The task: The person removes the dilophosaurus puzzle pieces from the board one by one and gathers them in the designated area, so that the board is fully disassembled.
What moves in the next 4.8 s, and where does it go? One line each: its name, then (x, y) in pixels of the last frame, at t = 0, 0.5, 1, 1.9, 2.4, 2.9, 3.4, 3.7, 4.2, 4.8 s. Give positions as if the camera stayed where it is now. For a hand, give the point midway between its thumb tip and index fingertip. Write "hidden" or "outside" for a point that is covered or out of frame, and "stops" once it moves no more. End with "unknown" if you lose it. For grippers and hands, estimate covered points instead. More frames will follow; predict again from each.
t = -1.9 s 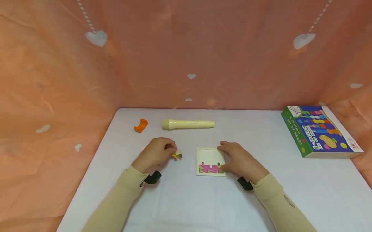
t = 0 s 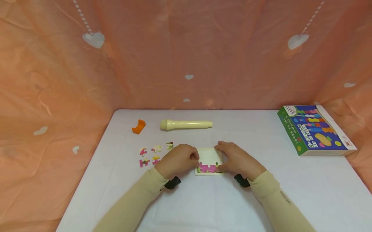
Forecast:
pink and green corner puzzle piece: (202, 169) (202, 169) (202, 168) (202, 168) (202, 169) (201, 168) (182, 167) (161, 171) (142, 175) (144, 176)
left hand: (195, 163) (200, 168) (200, 169) (200, 166) (200, 163) (199, 162) (179, 162) (157, 165) (139, 170) (141, 171)

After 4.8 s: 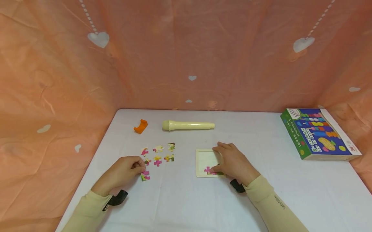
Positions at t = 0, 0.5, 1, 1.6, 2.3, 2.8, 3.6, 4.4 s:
left hand: (142, 171) (163, 166) (209, 169) (208, 171) (207, 172) (207, 171) (208, 167) (205, 165)

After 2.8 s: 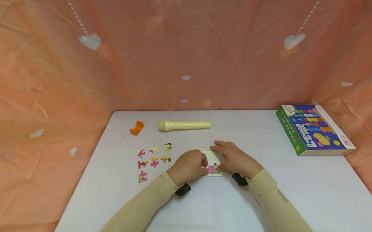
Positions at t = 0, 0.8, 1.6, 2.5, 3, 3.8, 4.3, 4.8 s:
mostly pink puzzle piece: (210, 169) (209, 169) (207, 168) (156, 174) stops
left hand: (204, 170) (205, 166) (202, 164) (152, 172) (151, 171) (188, 164) (213, 168) (214, 169)

